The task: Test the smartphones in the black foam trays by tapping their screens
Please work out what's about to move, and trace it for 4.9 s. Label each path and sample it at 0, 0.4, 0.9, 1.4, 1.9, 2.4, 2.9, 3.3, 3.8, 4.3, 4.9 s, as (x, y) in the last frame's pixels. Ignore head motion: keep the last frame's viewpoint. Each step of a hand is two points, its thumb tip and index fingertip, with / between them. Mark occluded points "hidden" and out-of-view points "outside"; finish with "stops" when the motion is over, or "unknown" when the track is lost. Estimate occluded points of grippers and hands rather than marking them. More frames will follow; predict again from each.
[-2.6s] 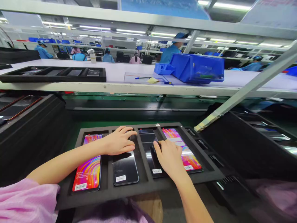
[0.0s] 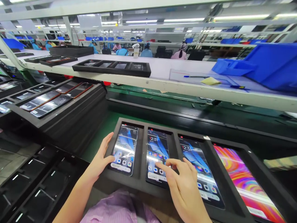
left hand: (114, 157)/(113, 133) (116, 155)/(113, 134) (115, 146)/(113, 133) (112, 144)/(112, 131) (120, 160)/(122, 144) (127, 181)/(141, 176) (131, 183)/(144, 170) (129, 180)/(144, 169) (129, 176)/(142, 167) (118, 177)/(126, 168) (118, 174)/(126, 167)
right hand: (166, 174)/(154, 163) (161, 175)/(150, 169) (210, 188)/(192, 180) (280, 218)/(248, 201) (221, 194)/(200, 179) (186, 187)/(170, 175) (217, 194)/(195, 182) (262, 210)/(235, 193) outside/(285, 208) (160, 184)/(147, 172) (150, 181)/(138, 172)

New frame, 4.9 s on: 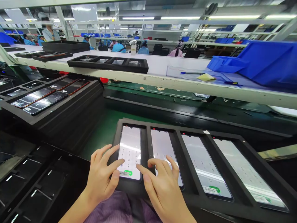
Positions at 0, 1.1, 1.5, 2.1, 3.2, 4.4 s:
left hand: (116, 169)/(125, 162) (115, 164)/(124, 158) (117, 163)/(123, 164) (174, 194)/(165, 172) (172, 190)/(166, 165) (174, 189)/(165, 172)
right hand: (148, 175)/(136, 166) (143, 173)/(135, 168) (143, 173)/(135, 168) (203, 181)/(184, 172) (182, 175)/(166, 166) (233, 190)/(205, 173)

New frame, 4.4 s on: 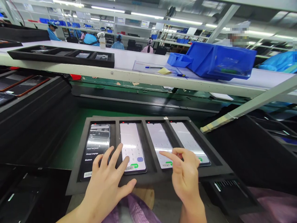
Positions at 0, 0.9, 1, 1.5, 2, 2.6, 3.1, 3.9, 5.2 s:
left hand: (134, 174)/(129, 160) (177, 178)/(168, 157) (176, 177)/(168, 156) (174, 178)/(166, 156) (173, 178)/(163, 156) (171, 177)/(163, 161) (198, 182)/(188, 161) (207, 175)/(194, 156) (206, 176)/(194, 154)
right hand: (175, 161)/(160, 153) (191, 158)/(174, 156) (191, 158)/(174, 157) (189, 156)/(173, 156) (188, 159)/(171, 154) (189, 159)/(174, 155) (235, 159)/(210, 152) (226, 157)/(205, 153) (222, 157)/(204, 154)

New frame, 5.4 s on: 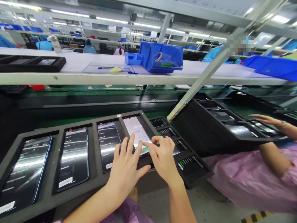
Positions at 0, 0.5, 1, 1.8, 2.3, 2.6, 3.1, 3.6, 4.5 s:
left hand: (149, 164)/(141, 142) (119, 180)/(127, 169) outside outside/(18, 175) outside/(14, 173) outside/(14, 172) (3, 160)/(27, 153) (2, 155)/(27, 148) (1, 157)/(29, 151)
right hand: (151, 146)/(142, 143) (147, 146)/(137, 145) (123, 155)/(114, 153) (78, 160)/(75, 156) (143, 141)/(137, 139) (140, 140)/(135, 138) (108, 131)/(106, 133) (105, 130)/(104, 132) (78, 137)/(78, 133)

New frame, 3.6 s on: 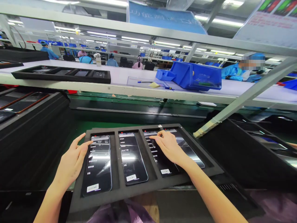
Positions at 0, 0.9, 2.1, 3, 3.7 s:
left hand: (86, 145)/(92, 142) (87, 147)/(94, 145) (83, 150)/(83, 139) (93, 143)/(87, 126) (92, 138)/(84, 128)
right hand: (156, 138)/(149, 139) (137, 141)/(130, 137) (175, 144)/(165, 142) (133, 145)/(127, 143) (176, 135)/(165, 136)

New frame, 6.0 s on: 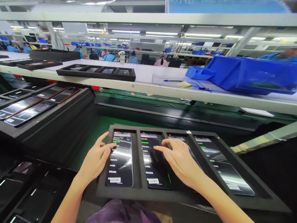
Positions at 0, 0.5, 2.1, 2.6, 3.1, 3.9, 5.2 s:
right hand: (164, 151)/(154, 150) (166, 148)/(156, 146) (257, 194)/(228, 183) (177, 189)/(164, 178) (161, 167)/(151, 164) (169, 154)/(159, 150) (275, 197)/(238, 183)

